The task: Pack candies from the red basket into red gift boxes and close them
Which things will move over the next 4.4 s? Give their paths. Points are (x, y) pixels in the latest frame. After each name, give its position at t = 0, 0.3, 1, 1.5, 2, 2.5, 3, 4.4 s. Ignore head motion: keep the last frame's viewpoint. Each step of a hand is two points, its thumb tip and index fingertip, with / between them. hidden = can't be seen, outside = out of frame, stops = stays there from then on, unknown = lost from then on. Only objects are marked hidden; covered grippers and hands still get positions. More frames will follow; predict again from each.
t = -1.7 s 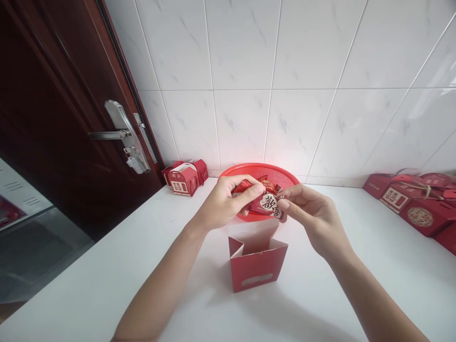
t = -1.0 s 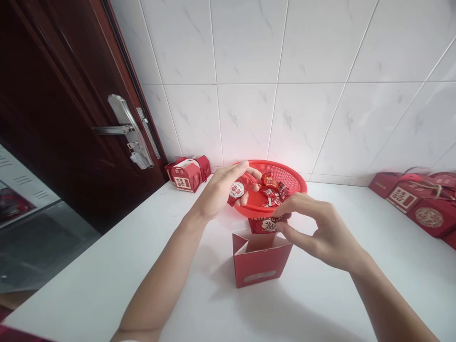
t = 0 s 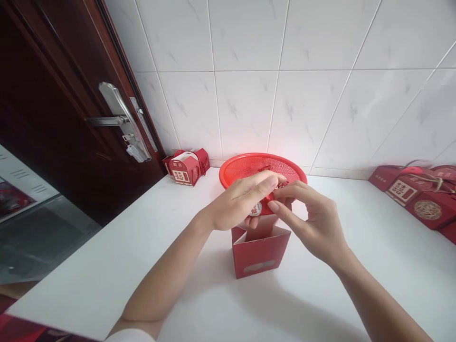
red candy with round white label: (257, 207) (272, 189) (275, 188) (273, 185) (275, 183) (274, 180) (276, 180) (278, 181)
left hand: (280, 174)/(293, 185) (275, 179)/(278, 180) (270, 185)/(274, 182) (269, 186)/(275, 180) (270, 186)/(272, 180) (269, 185)/(273, 178) (270, 189)/(277, 181) (272, 191)/(279, 181)
right hand: (272, 200)/(273, 207) (286, 189)/(287, 198) (288, 187)/(285, 193) (287, 188)/(284, 187) (284, 185)/(282, 185) (283, 186)/(282, 184) (282, 191)/(285, 188) (288, 189)/(285, 186)

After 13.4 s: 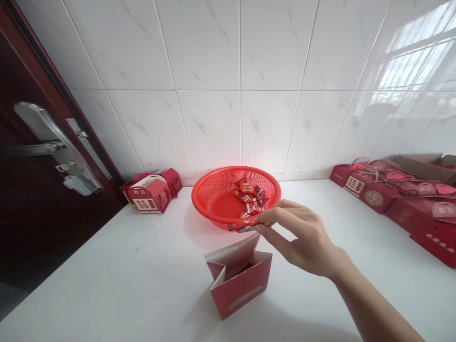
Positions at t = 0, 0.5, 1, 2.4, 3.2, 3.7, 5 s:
red gift box with window: (240, 278) (240, 278) (240, 278) (238, 281) (236, 288) (238, 265) (251, 247)
red candy with round white label: (244, 225) (244, 226) (250, 225) (255, 238) (242, 279) hidden hidden
right hand: (262, 222)/(257, 233) (263, 226)/(258, 231) (266, 222)/(261, 227) (263, 227)/(257, 236) (253, 273)/(258, 293) (255, 239)/(251, 228) (259, 210)/(276, 212)

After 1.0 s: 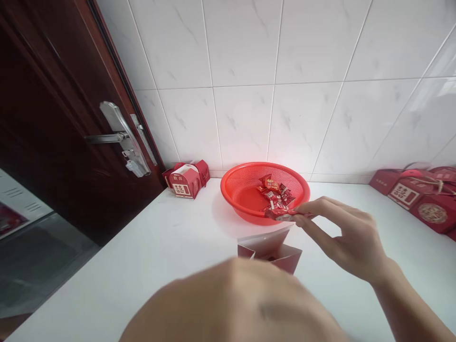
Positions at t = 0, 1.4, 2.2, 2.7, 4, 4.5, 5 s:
red gift box with window: (269, 254) (269, 265) (267, 271) (267, 252) (280, 238) (289, 238) (290, 245)
red candy with round white label: (284, 217) (287, 229) (273, 264) hidden hidden hidden hidden
right hand: (300, 215)/(297, 219) (296, 221)/(290, 228) (285, 261)/(288, 280) (287, 231)/(281, 220) (291, 204)/(308, 209) (301, 195)/(303, 201) (305, 195)/(305, 202)

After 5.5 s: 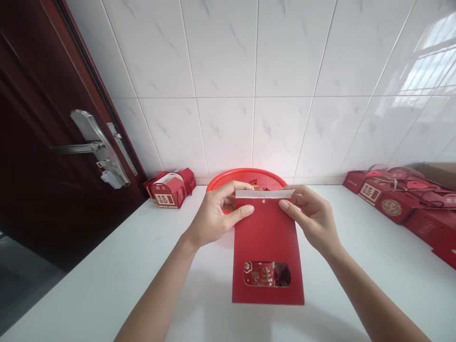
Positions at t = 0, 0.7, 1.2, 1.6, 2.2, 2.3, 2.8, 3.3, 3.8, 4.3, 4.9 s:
red gift box with window: (266, 249) (266, 249) (265, 246) (267, 234) (266, 229) (267, 229) (340, 186) (421, 225) (417, 224) stops
left hand: (254, 208)/(255, 194) (250, 207)/(255, 201) (251, 204)/(254, 203) (253, 200)/(255, 190) (255, 202)/(257, 191) (256, 202)/(258, 190) (277, 224)/(283, 226) (286, 260)/(295, 265) (286, 260)/(294, 266) (286, 257)/(291, 266) (288, 266)/(295, 270)
right hand: (281, 200)/(281, 204) (282, 198)/(276, 199) (278, 200)/(275, 197) (279, 197)/(276, 196) (272, 200)/(267, 205) (273, 199)/(268, 204) (358, 170)/(358, 173) (438, 215)/(440, 213) (408, 212)/outside (292, 243)/(283, 232) (294, 247)/(287, 245)

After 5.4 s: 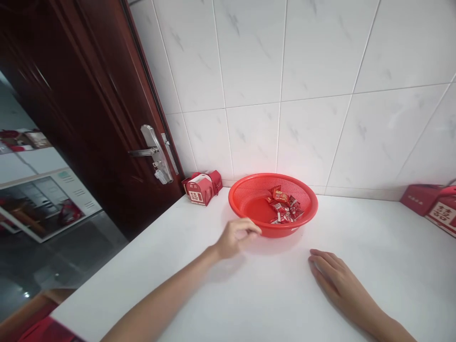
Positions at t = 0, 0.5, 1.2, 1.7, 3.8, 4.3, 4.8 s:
red gift box with cord handles: (199, 189) (199, 189) (200, 188) (253, 254) (270, 274) stops
left hand: (256, 233)/(260, 236) (203, 177)/(200, 177) (194, 196)/(198, 195) (232, 268)/(247, 288) unknown
right hand: (313, 266)/(306, 262) (313, 265)/(306, 263) (312, 266)/(307, 262) (303, 277)/(299, 251) (294, 302)/(296, 249) (293, 306)/(296, 250) (291, 306)/(290, 251)

